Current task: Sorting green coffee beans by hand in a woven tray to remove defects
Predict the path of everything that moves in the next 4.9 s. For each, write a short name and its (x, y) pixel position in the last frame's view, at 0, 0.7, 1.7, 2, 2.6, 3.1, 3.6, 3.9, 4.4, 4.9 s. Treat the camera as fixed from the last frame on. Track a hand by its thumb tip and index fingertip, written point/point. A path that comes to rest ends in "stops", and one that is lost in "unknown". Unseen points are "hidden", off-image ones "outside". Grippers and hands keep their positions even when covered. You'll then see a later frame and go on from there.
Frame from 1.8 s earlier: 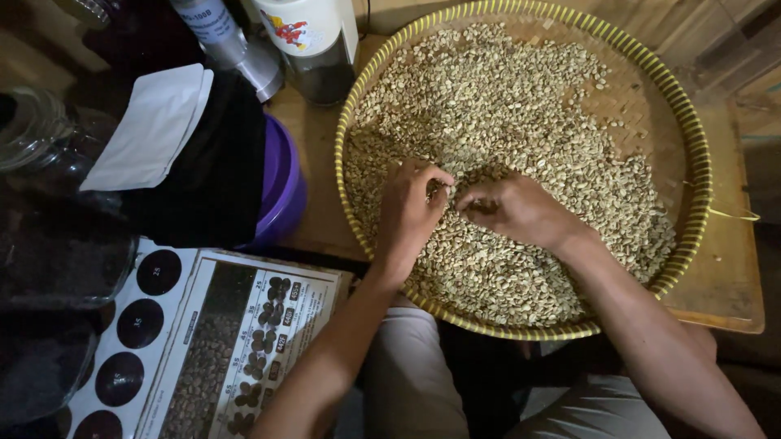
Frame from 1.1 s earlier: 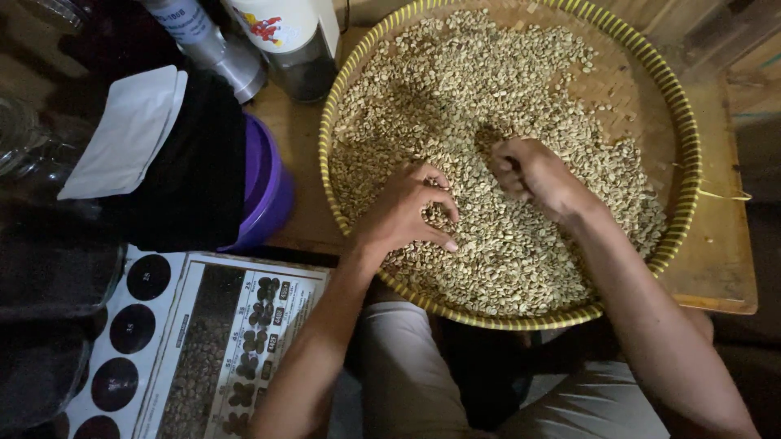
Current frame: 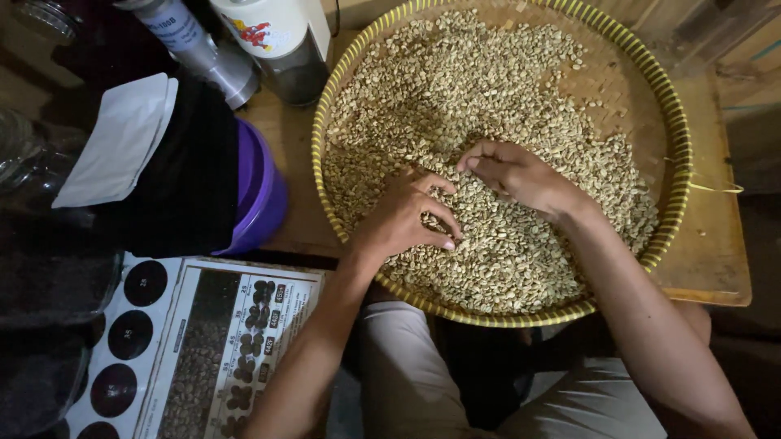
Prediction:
small handful of green coffee beans: (466, 169) (452, 177) (475, 144) (467, 163) (466, 160) (454, 168) (438, 193) hidden hidden hidden
left hand: (451, 248)/(453, 234) (437, 187)/(436, 178) (412, 180)/(426, 169) (429, 195)/(430, 188) (433, 173)/(434, 174) (432, 178)/(432, 171) (430, 191)/(424, 174) (402, 175)/(411, 167) (438, 212)/(432, 185) (415, 178)/(416, 169)
right hand: (474, 162)/(464, 174) (454, 176)/(451, 196) (490, 138)/(476, 147) (470, 158)/(465, 171) (468, 159)/(465, 167) (461, 165)/(458, 188) (435, 212)/(432, 192) (451, 190)/(436, 177) (452, 205)/(441, 185) (480, 168)/(467, 147)

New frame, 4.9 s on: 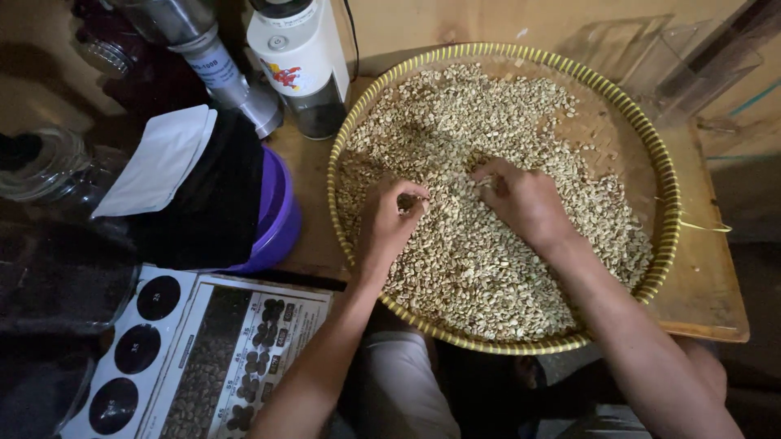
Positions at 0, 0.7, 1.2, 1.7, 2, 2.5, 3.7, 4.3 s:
small handful of green coffee beans: hidden hidden (490, 197) (471, 194) hidden hidden hidden hidden
left hand: (424, 207)/(425, 199) (419, 211)/(424, 199) (475, 268)/(463, 221) (412, 201)/(430, 191) (412, 201)/(431, 192) (424, 209)/(437, 193) (443, 223)/(447, 212) (434, 205)/(437, 199)
right hand: (484, 199)/(472, 180) (452, 279)/(444, 259) (488, 186)/(495, 201) (481, 191)/(469, 201) (466, 226)/(448, 221) (491, 204)/(469, 192) (473, 236)/(464, 220) (452, 271)/(444, 250)

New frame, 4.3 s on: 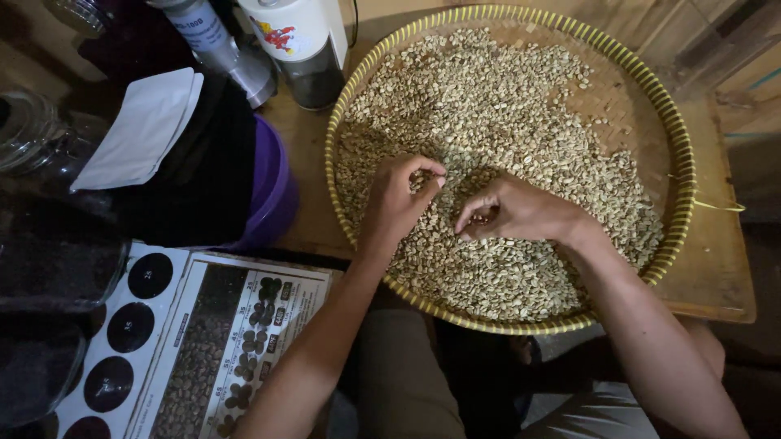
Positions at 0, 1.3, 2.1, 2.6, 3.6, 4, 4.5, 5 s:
small handful of green coffee beans: hidden hidden hidden hidden (472, 182) (504, 162) (492, 162) (494, 160)
left hand: (438, 181)/(441, 174) (431, 172)/(434, 164) (443, 194)/(447, 183) (443, 195)/(447, 183) (459, 188)/(457, 180) (481, 236)/(472, 200) (471, 217)/(476, 210) (501, 236)/(502, 234)
right hand: (456, 250)/(448, 228) (482, 186)/(479, 179) (495, 219)/(479, 209) (488, 217)/(476, 209) (472, 178)/(470, 194) (504, 155)/(492, 169) (501, 164)/(495, 190) (504, 156)/(489, 166)

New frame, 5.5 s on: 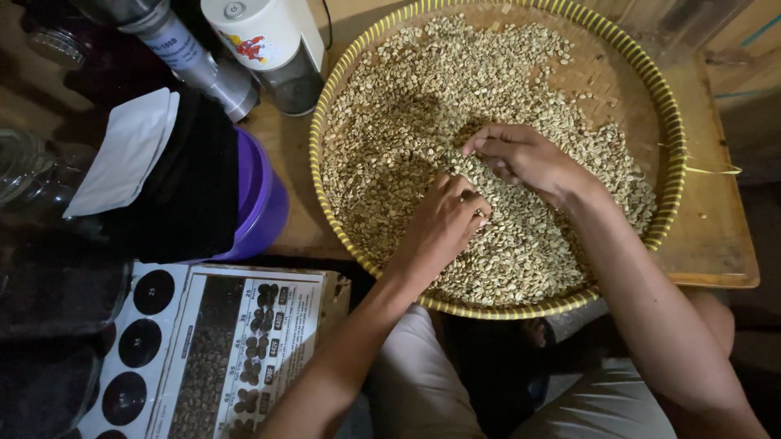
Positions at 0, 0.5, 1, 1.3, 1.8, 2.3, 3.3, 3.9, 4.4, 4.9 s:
small handful of green coffee beans: (469, 152) (467, 154) (461, 173) (463, 176) (481, 152) (482, 134) hidden (454, 158) (455, 157) (435, 155)
left hand: (478, 220)/(481, 217) (476, 224)/(479, 220) (457, 183)/(453, 180) (456, 182)/(443, 179) (453, 208)/(465, 208) (410, 158)/(411, 156) (413, 178)/(419, 170) (427, 171)/(422, 157) (420, 172)/(416, 164) (431, 192)/(430, 181)
right hand: (481, 144)/(467, 157) (480, 146)/(469, 158) (462, 167)/(453, 177) (472, 177)/(461, 178) (487, 143)/(477, 158) (485, 130)/(488, 156) (435, 191)/(429, 178) (462, 156)/(458, 172) (459, 157)/(459, 167) (437, 153)/(447, 156)

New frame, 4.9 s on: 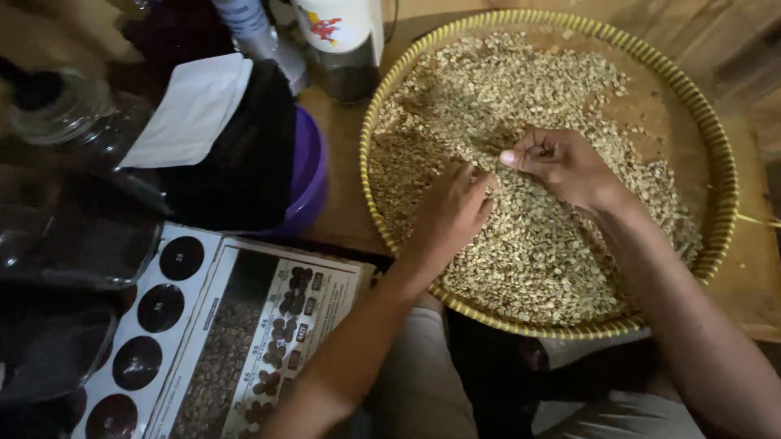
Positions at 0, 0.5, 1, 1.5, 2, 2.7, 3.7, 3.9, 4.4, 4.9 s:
small handful of green coffee beans: (505, 160) (345, 145) hidden hidden hidden hidden hidden hidden hidden hidden
left hand: (489, 197)/(490, 185) (477, 201)/(480, 196) (489, 183)/(488, 170) (481, 201)/(491, 194) (483, 201)/(489, 194) (477, 173)/(487, 165) (483, 190)/(490, 180) (479, 179)/(486, 174) (481, 178)/(485, 169) (467, 180)/(473, 163)
right hand: (509, 158)/(516, 163) (342, 140)/(345, 141) (370, 101)/(378, 112) (510, 210)/(501, 192) (498, 221)/(488, 205) (532, 167)/(528, 186) (528, 223)/(515, 208) (519, 221)/(512, 209) (502, 219)/(501, 202) (507, 201)/(495, 190)

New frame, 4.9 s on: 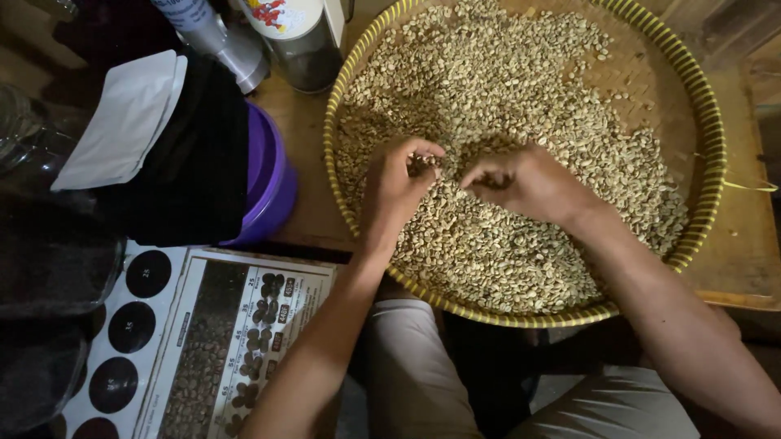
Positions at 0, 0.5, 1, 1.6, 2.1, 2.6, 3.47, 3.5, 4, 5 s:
left hand: (434, 173)/(439, 155) (442, 174)/(444, 158) (438, 166)/(438, 152) (437, 166)/(441, 153) (439, 163)/(442, 151) (440, 166)/(453, 157) (476, 193)/(495, 171) (482, 197)/(500, 174) (459, 184)/(471, 174) (488, 206)/(489, 180)
right hand: (475, 195)/(462, 183) (482, 171)/(469, 163) (458, 214)/(443, 201) (477, 198)/(466, 188) (492, 163)/(484, 174) (498, 140)/(507, 168) (520, 176)/(498, 161) (522, 177)/(498, 161) (522, 179)/(506, 163) (510, 184)/(502, 170)

